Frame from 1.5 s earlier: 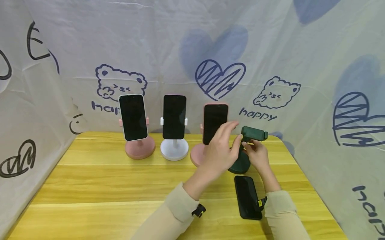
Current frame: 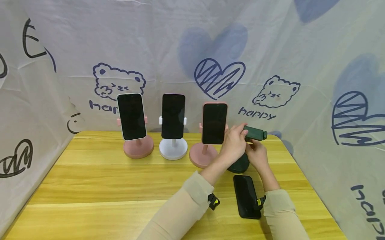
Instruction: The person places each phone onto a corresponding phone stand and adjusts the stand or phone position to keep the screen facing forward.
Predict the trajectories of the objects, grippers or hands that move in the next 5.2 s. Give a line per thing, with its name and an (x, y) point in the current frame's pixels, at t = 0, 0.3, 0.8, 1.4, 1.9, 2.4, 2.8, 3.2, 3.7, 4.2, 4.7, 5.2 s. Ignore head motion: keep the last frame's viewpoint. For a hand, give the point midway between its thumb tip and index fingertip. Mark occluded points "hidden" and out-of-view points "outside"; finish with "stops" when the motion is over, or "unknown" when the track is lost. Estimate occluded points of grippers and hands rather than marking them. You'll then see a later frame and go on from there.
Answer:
black smartphone: (247, 197) (247, 197) (247, 197) (247, 197) (247, 197) (247, 197) (247, 197) (246, 198) (247, 198) (247, 197) (249, 188) (249, 175)
right hand: (242, 139) (242, 139) (241, 138) (240, 138) (240, 139) (240, 145) (242, 160) (236, 174) (236, 178) (238, 179) (243, 168) (249, 158)

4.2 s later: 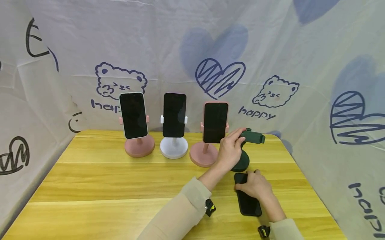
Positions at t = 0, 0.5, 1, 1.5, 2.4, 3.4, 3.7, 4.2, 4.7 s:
black smartphone: (247, 195) (249, 187) (249, 174) (257, 159) (271, 148) (261, 143) (263, 134) (263, 128) (268, 116)
dark green phone stand: (243, 153) (244, 153) (243, 152) (243, 149) (247, 142) (247, 142) (247, 142) (247, 142) (244, 152)
left hand: (241, 131) (241, 131) (241, 131) (241, 131) (242, 135) (245, 148) (243, 142) (242, 135) (242, 129)
right hand: (238, 177) (243, 167) (249, 156) (263, 147) (278, 138) (275, 134) (268, 132) (263, 129) (268, 116)

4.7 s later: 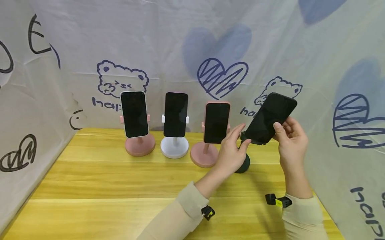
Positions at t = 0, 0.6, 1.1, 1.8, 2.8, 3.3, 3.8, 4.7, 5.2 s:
black smartphone: (270, 119) (266, 116) (263, 117) (262, 119) (265, 119) (261, 120) (258, 120) stops
left hand: (244, 131) (241, 132) (241, 133) (241, 134) (240, 134) (238, 134) (236, 135) (237, 133) (239, 135)
right hand: (271, 118) (266, 115) (264, 115) (261, 119) (264, 118) (260, 118) (258, 119) (260, 110) (259, 110)

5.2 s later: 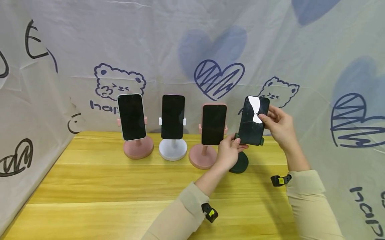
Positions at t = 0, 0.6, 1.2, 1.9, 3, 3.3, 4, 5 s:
black smartphone: (254, 121) (254, 122) (254, 122) (254, 122) (255, 123) (255, 124) (254, 125) (252, 131)
right hand: (257, 111) (257, 112) (257, 113) (256, 114) (257, 115) (256, 115) (256, 116) (255, 124)

